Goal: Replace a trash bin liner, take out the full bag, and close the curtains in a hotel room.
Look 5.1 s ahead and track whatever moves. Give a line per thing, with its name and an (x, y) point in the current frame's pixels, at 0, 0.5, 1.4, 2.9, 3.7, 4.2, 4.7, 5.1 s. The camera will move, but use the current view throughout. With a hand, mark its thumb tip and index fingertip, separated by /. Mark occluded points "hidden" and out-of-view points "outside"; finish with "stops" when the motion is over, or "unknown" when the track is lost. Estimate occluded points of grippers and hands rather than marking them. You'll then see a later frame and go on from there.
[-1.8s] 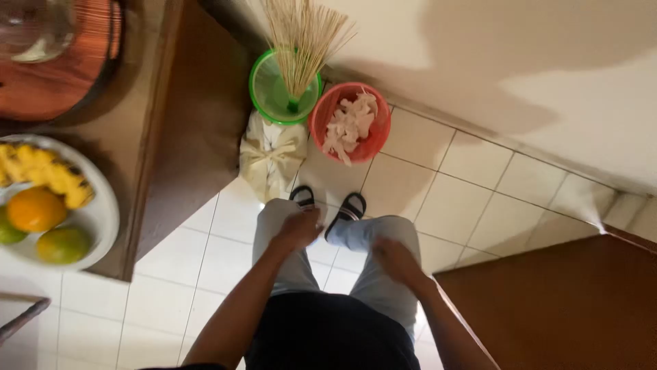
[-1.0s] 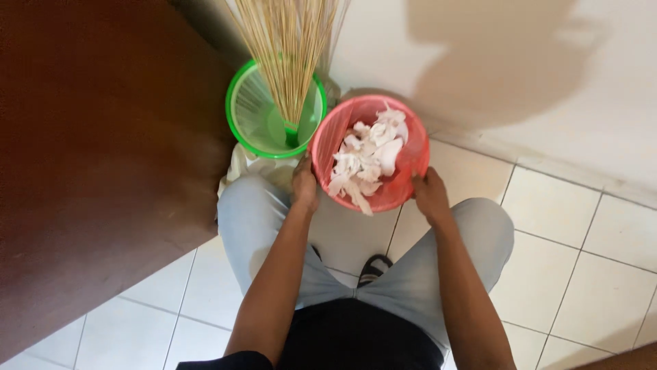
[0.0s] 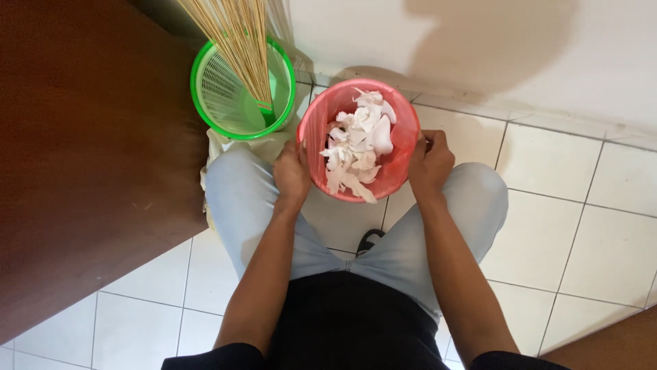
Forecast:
red plastic trash bag with tissues: (358, 141) (360, 135) (368, 166) (347, 128) (331, 135) (338, 129) (339, 130) (338, 124)
white perforated trash bin: (358, 143) (361, 137) (370, 165) (349, 118) stops
left hand: (300, 142)/(297, 149) (305, 142)/(299, 150) (324, 143)/(324, 154) (317, 154)/(311, 131) (300, 167)/(286, 164) (285, 176)/(290, 171) (275, 146)/(266, 123) (296, 139)/(295, 113)
right hand: (420, 134)/(422, 135) (419, 139)/(422, 138) (401, 143)/(424, 135) (403, 150)/(408, 152) (376, 180)/(374, 178) (362, 85)/(366, 75) (402, 105)/(396, 116) (396, 122)/(403, 120)

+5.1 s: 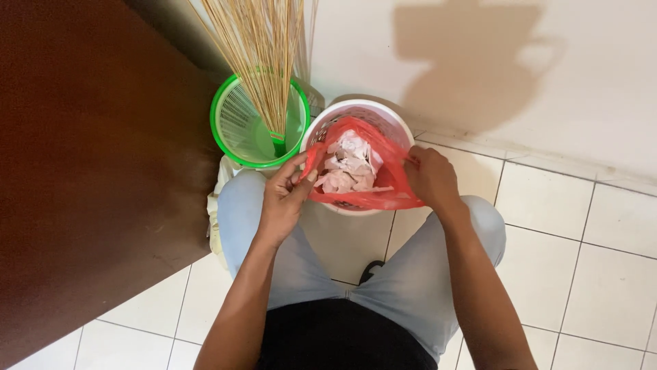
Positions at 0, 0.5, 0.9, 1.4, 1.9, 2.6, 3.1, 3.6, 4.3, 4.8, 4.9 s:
red plastic trash bag with tissues: (356, 164) (359, 164) (363, 171) (370, 158) (363, 165) (361, 179) (358, 174) (353, 164) (355, 157) (364, 182) (364, 181)
left hand: (315, 175)/(314, 152) (275, 160)/(280, 162) (286, 153)/(288, 165) (327, 99)/(327, 101) (366, 138)/(374, 151) (366, 174)/(364, 173) (354, 151)/(340, 167) (318, 142)/(311, 147) (367, 155)/(344, 163) (367, 168)/(352, 167) (363, 170)/(358, 169)
right hand: (405, 162)/(410, 160) (447, 160)/(454, 127) (473, 161)/(471, 157) (454, 197)/(442, 189) (378, 156)/(377, 151) (367, 167)/(364, 168) (359, 176)/(368, 188) (406, 172)/(414, 190) (382, 167)/(383, 164) (378, 137)/(373, 148) (371, 146)/(366, 155)

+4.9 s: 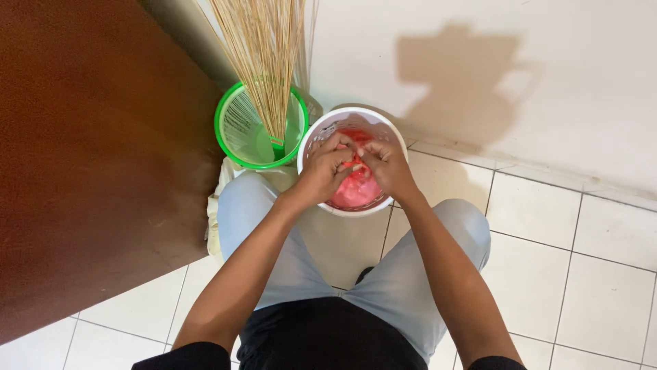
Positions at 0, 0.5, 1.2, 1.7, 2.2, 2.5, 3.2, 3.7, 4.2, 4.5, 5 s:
red plastic trash bag with tissues: (354, 180) (345, 170) (349, 168) (355, 185) (359, 190) (347, 184) (335, 166) (331, 174) (344, 172) (362, 125) (352, 85)
left hand: (352, 169)/(348, 167) (351, 150)/(332, 160) (333, 148)/(326, 161) (355, 167)/(339, 166) (350, 167)/(342, 169) (345, 164)/(341, 165) (310, 161)/(309, 164) (312, 161)/(310, 165) (335, 152)/(329, 162) (360, 132)/(361, 119) (290, 90)/(295, 75)
right hand: (361, 149)/(357, 158) (348, 172)/(355, 170) (371, 182)/(375, 186) (363, 149)/(358, 154) (359, 153)/(355, 160) (352, 171)/(359, 167) (357, 178)/(361, 177) (341, 179)/(340, 174) (352, 157)/(354, 157) (365, 121)/(371, 122) (449, 343)/(443, 333)

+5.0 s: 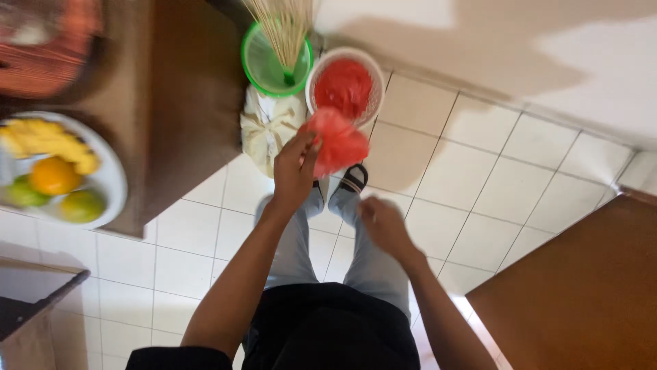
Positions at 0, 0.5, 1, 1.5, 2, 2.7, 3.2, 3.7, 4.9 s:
red plastic trash bag with tissues: (335, 142) (333, 284) outside outside outside outside outside outside outside
brown wooden door: (575, 293) (575, 293) (575, 293) (575, 293) (575, 293) (575, 293) (575, 293) (620, 304) outside
left hand: (317, 145)/(317, 135) (321, 253)/(308, 259) outside outside outside outside outside outside outside
right hand: (363, 211)/(363, 208) (368, 290)/(372, 260) (382, 357)/(417, 345) outside outside outside outside outside outside

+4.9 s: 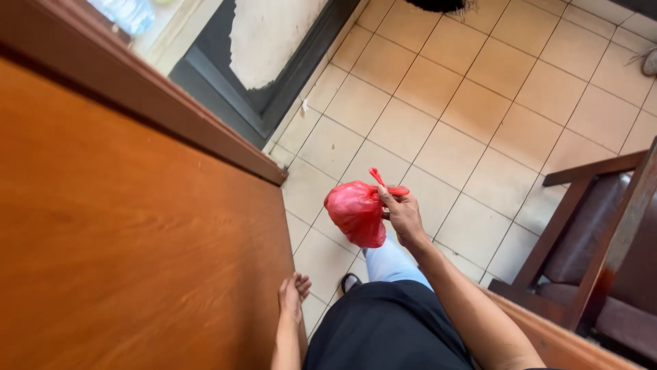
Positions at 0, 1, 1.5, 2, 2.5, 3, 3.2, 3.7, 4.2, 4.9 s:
red plastic trash bag with tissues: (356, 213) (421, 7) outside outside outside outside stops
brown wooden door: (139, 236) (274, 196) stops
left hand: (294, 273)/(301, 276) (312, 133)/(310, 143) outside outside outside outside outside outside (374, 52)/(373, 61) (403, 99)/(406, 106)
right hand: (382, 187)/(371, 189) outside outside outside outside outside outside outside outside (363, 17)/(365, 22)

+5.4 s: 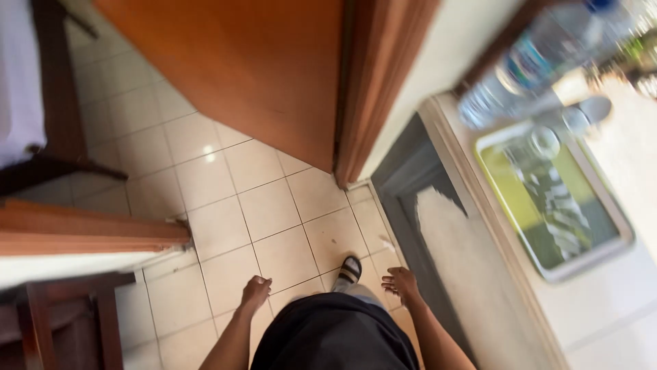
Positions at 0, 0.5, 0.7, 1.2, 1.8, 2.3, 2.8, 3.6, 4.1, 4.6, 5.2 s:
brown wooden door: (246, 67) (246, 67) (246, 67) (246, 67) (246, 67) (246, 67) (246, 67) (246, 67) (215, 98) (199, 95) (184, 152)
left hand: (271, 278)/(267, 283) (246, 296)/(249, 305) (240, 281)/(241, 290) (151, 214)/(156, 220) (126, 191)/(124, 203) (50, 136)/(54, 143) outside/(8, 103) outside outside outside outside
right hand: (390, 268)/(387, 270) (334, 191)/(333, 195) (294, 174)/(295, 179) (150, 109)/(152, 118) (16, 13)/(28, 29) outside outside outside outside outside outside

